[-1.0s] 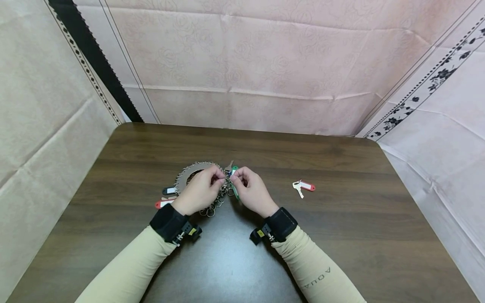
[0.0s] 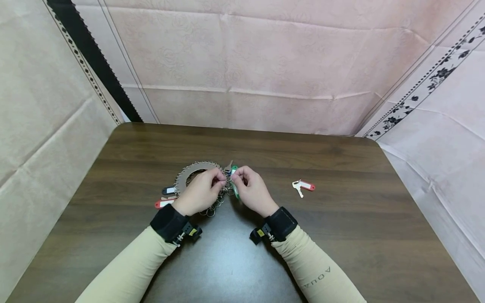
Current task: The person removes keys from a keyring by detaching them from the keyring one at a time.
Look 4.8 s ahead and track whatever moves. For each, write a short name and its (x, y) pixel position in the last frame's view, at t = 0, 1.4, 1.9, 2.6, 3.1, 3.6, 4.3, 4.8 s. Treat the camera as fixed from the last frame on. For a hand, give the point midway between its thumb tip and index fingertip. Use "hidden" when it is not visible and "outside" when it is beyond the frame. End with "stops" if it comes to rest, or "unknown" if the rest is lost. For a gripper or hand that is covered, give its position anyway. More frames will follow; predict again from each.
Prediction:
green key tag: (235, 190) (326, 193) stops
left hand: (222, 183) (209, 194) (221, 190) (226, 195) (223, 197) (230, 191) (230, 189) (228, 185)
right hand: (231, 177) (321, 180) (265, 186) (232, 192) (244, 195) (242, 185) (245, 191) (240, 186)

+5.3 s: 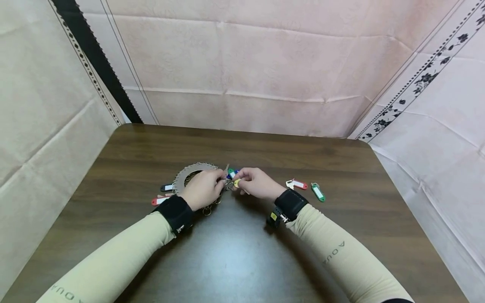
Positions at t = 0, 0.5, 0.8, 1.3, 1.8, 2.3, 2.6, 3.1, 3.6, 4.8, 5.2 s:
left hand: (224, 182) (225, 178) (224, 177) (222, 175) (226, 172) (223, 181) (222, 177) (222, 170) (222, 176) stops
right hand: (234, 183) (231, 182) (231, 177) (228, 179) stops

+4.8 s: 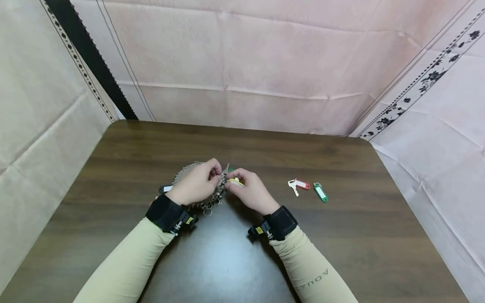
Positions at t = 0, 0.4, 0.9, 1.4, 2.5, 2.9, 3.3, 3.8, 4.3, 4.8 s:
right hand: (224, 181) (227, 181) (228, 177) (230, 176) (231, 172) (231, 175) (231, 175) (233, 173) stops

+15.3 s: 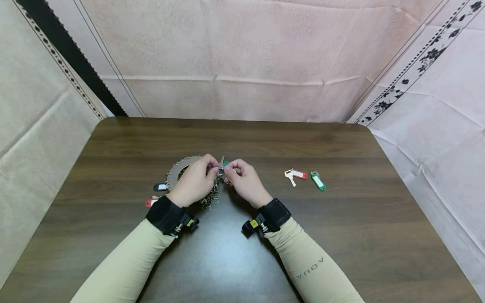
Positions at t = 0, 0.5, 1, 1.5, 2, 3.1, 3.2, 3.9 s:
left hand: (215, 168) (216, 169) (217, 170) (216, 170) (215, 167) (220, 176) (220, 177) (215, 168)

